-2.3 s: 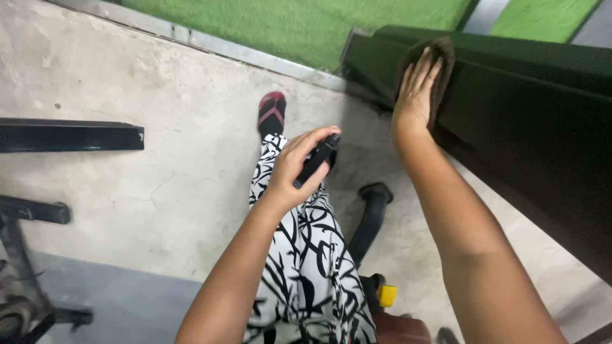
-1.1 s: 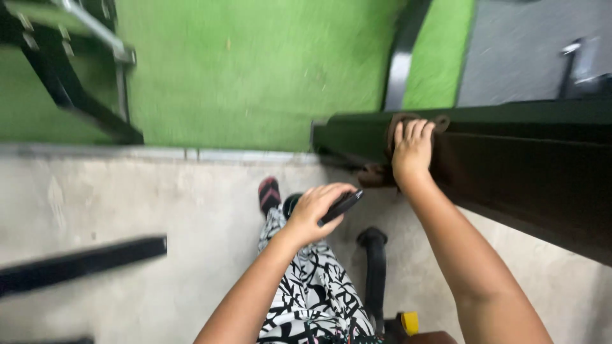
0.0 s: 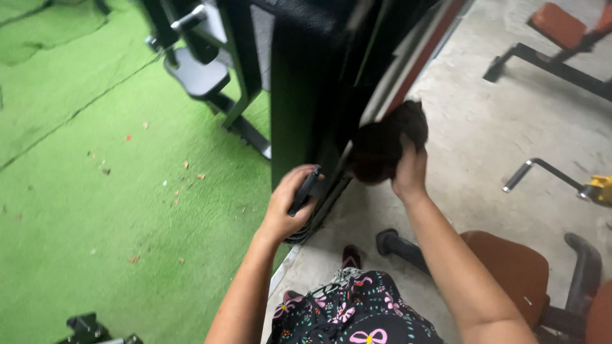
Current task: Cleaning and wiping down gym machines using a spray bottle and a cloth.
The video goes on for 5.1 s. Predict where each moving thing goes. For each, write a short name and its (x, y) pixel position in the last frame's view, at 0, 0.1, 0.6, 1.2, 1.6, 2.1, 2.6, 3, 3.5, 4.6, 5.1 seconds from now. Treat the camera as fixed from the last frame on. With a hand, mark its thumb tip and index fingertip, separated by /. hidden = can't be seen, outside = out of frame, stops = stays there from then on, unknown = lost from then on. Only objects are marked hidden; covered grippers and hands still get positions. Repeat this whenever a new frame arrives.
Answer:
black ribbed spray bottle: (302, 203) (310, 191) (350, 138) (393, 88) (385, 91) (382, 90) (368, 104) (337, 119) (332, 179) (353, 217) (343, 271)
brown cleaning cloth: (387, 141) (395, 119) outside outside outside outside outside outside (416, 88) (354, 151) (341, 156)
left hand: (312, 199)/(316, 175) (319, 187)/(323, 161) (361, 129)/(365, 95) (399, 74)/(400, 38) (391, 75)/(389, 39) (390, 79)/(387, 46) (384, 92)/(382, 55) (360, 106)/(363, 75) (350, 174)/(353, 142) (361, 216)/(348, 195) (351, 260)/(335, 246)
right hand: (402, 137)/(395, 127) (405, 125)/(399, 108) (359, 38)/outside outside outside outside outside outside (428, 87)/(424, 57) (357, 131)/(355, 137) (342, 141)/(326, 169)

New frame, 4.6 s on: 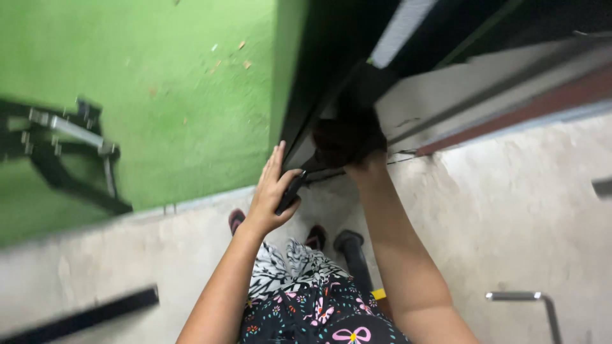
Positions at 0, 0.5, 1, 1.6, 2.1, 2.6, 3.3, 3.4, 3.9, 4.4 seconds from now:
black ribbed spray bottle: (288, 196) (247, 231) (250, 217) (269, 209) (270, 209) (270, 206) (247, 207) (241, 212) (232, 231) (312, 202)
brown cleaning cloth: (348, 137) (347, 135) (324, 151) (300, 170) (309, 178) (303, 176) (306, 162) (302, 163) (295, 199) (367, 192)
left hand: (297, 200)/(300, 173) (263, 229)/(258, 206) (270, 218)/(262, 195) (283, 211)/(271, 192) (284, 210)/(273, 192) (284, 207)/(274, 189) (265, 204)/(259, 188) (260, 210)/(253, 189) (256, 232)/(256, 207) (331, 203)/(332, 171)
right hand: (370, 120)/(359, 123) (357, 120)/(325, 136) (322, 148)/(302, 159) (300, 166)/(290, 173) (306, 177)/(293, 179) (309, 187)/(301, 188) (313, 150)/(301, 148) (317, 153)/(304, 150) (317, 196)/(297, 187) (399, 191)/(375, 170)

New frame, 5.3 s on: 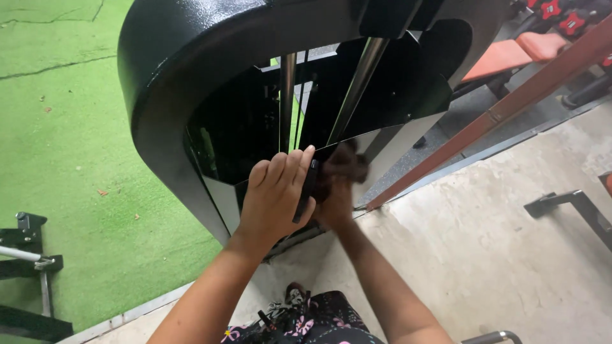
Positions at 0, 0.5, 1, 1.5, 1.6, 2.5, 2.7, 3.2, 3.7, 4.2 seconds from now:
black ribbed spray bottle: (304, 196) (301, 203) (272, 246) (255, 263) (262, 259) (286, 260) (286, 266) (278, 272) (277, 276) (283, 300)
brown cleaning cloth: (341, 169) (335, 174) (336, 226) (315, 182) (318, 185) (297, 221) (294, 228) (299, 239) (284, 254) (304, 277)
left hand: (311, 194)/(307, 145) (310, 198)/(307, 150) (291, 240)/(303, 195) (267, 258)/(269, 226) (269, 256)/(274, 227) (292, 264)/(290, 252) (288, 268)/(289, 256) (274, 275)/(280, 263) (277, 277)/(284, 264) (289, 301)/(299, 283)
right hand: (310, 191)/(320, 169) (296, 198)/(305, 174) (359, 219)/(352, 198) (314, 179)/(295, 167) (321, 182)/(303, 176) (302, 218)/(287, 214) (300, 226)/(287, 226) (307, 236)/(298, 232) (295, 251)/(286, 250) (304, 287)/(297, 280)

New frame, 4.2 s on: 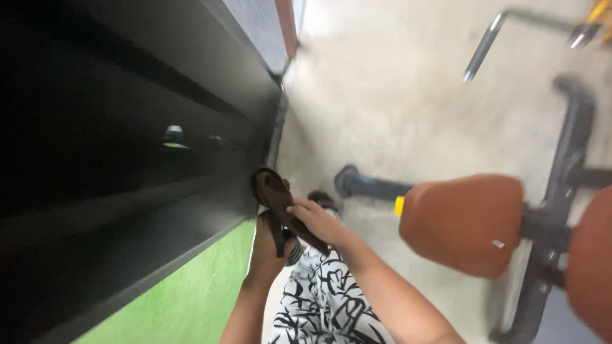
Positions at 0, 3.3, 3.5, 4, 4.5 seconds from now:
black ribbed spray bottle: (285, 244) (109, 186) (137, 127) (109, 56) outside
brown cleaning cloth: (282, 203) outside outside outside outside
right hand: (290, 211)/(281, 210) (73, 122)/outside (100, 57)/outside outside outside

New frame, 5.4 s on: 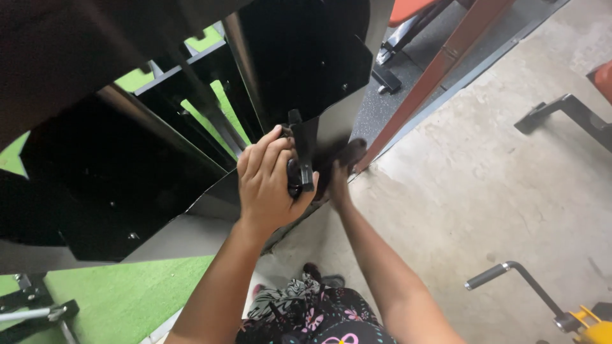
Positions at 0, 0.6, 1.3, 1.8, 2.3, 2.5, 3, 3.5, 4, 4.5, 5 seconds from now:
black ribbed spray bottle: (298, 164) (294, 178) (309, 206) (368, 159) (393, 127) (381, 127) (378, 121) (373, 129) (380, 127) (368, 133) (361, 133)
brown cleaning cloth: (344, 161) (347, 133) (361, 95) (369, 98) (383, 50) outside (365, 88) outside outside outside outside
left hand: (313, 173)/(293, 154) (305, 191)/(288, 161) (323, 218)/(320, 195) (383, 165)/(369, 148) (406, 115)/(384, 119) (393, 105)/(374, 107) (392, 107)/(377, 109) (386, 114)/(366, 113) (390, 104)/(374, 110) (363, 102)/(337, 95) (360, 102)/(348, 105)
right hand: (332, 164)/(337, 149) (329, 165)/(345, 145) (381, 65)/(388, 38) (365, 115)/(378, 86) (386, 63)/(394, 31) outside (351, 95)/(357, 65) outside outside outside outside

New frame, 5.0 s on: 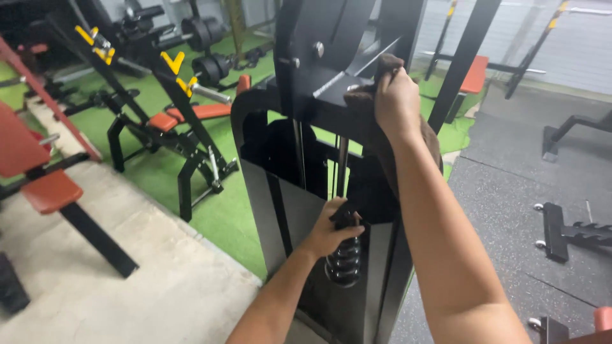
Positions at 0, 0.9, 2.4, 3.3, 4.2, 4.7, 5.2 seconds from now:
black ribbed spray bottle: (344, 243) (337, 243) (353, 252) (354, 297) outside outside outside
brown cleaning cloth: (390, 110) (386, 95) (424, 250) outside outside outside (348, 311)
left hand: (363, 231)/(356, 224) (358, 235)/(349, 230) (368, 250)/(358, 246) (364, 293)/(343, 269) outside outside outside
right hand: (390, 69)/(387, 77) (334, 83)/(350, 83) (421, 233)/(425, 216) (381, 327)/(373, 325) outside outside (378, 309)/(358, 302)

